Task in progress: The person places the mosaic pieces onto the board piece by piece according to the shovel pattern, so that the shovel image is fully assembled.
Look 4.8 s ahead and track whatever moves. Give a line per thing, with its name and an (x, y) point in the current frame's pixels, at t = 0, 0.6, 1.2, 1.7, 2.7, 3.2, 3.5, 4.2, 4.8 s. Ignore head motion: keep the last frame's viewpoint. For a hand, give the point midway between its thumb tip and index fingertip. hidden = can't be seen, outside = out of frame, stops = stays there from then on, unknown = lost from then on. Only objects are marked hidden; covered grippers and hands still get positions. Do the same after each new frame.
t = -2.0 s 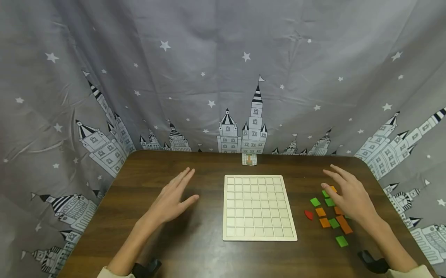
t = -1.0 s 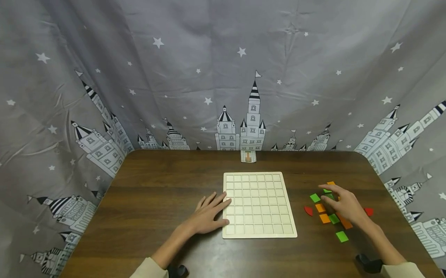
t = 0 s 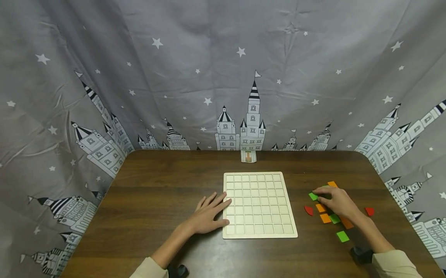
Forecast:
green square tile: (314, 196) (313, 193) (296, 183) (276, 178) (261, 177) stops
right hand: (306, 195) (304, 194) (288, 183) (268, 178) (253, 177) (253, 177) (253, 177) (270, 172) (314, 182)

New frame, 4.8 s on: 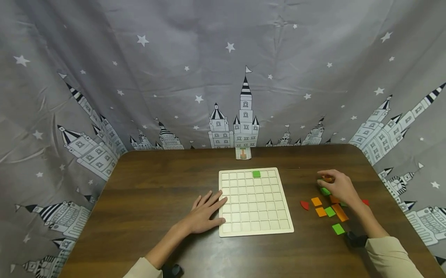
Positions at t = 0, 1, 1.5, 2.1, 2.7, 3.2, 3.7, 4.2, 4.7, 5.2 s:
green square tile: hidden (319, 182) (317, 181) (301, 174) (273, 170) (255, 171) (251, 172) stops
right hand: (308, 177) (309, 181) (306, 181) (291, 174) (263, 170) (245, 172) (240, 173) stops

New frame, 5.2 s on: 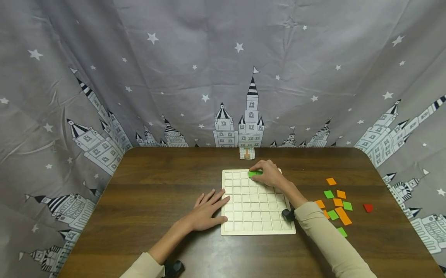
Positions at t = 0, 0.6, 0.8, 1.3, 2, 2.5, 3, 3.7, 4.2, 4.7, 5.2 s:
green square tile: (329, 195) (329, 195) (329, 195) (329, 195) (329, 195) (328, 193) (328, 194) (314, 184) (289, 177) (263, 176) (249, 174)
right hand: (242, 174) (255, 168) (266, 167) (297, 168) (317, 187) (316, 191) (317, 194) (304, 184) (280, 177) (254, 176) (240, 174)

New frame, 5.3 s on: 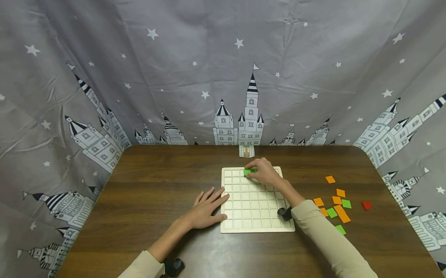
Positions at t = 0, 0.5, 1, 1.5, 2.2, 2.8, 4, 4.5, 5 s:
right hand: (237, 172) (235, 172) (234, 172) (233, 172) (236, 170) (267, 163) (314, 174) (317, 179) (318, 179)

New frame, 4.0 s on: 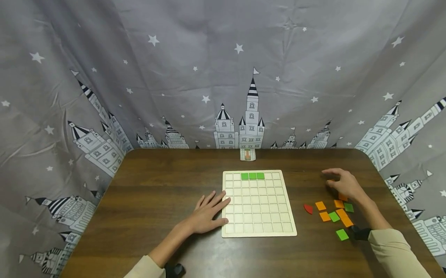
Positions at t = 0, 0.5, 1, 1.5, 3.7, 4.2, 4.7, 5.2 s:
orange square tile: (331, 182) (332, 183) (332, 183) (322, 179) (255, 183) stops
right hand: (316, 177) (319, 182) (320, 182) (309, 177) (243, 182) stops

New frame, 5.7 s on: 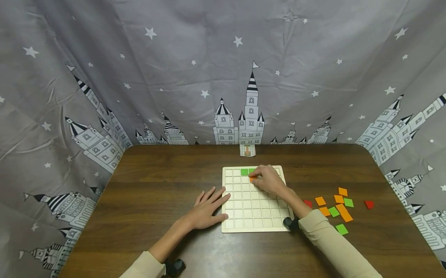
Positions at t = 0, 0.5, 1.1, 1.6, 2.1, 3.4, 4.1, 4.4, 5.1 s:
orange square tile: (343, 192) (343, 192) (343, 192) (343, 192) (343, 192) (341, 189) (332, 182) (308, 181) (270, 180)
right hand: (242, 178) (243, 178) (268, 175) (309, 176) (331, 186) (332, 189) (323, 183) (300, 181) (261, 180)

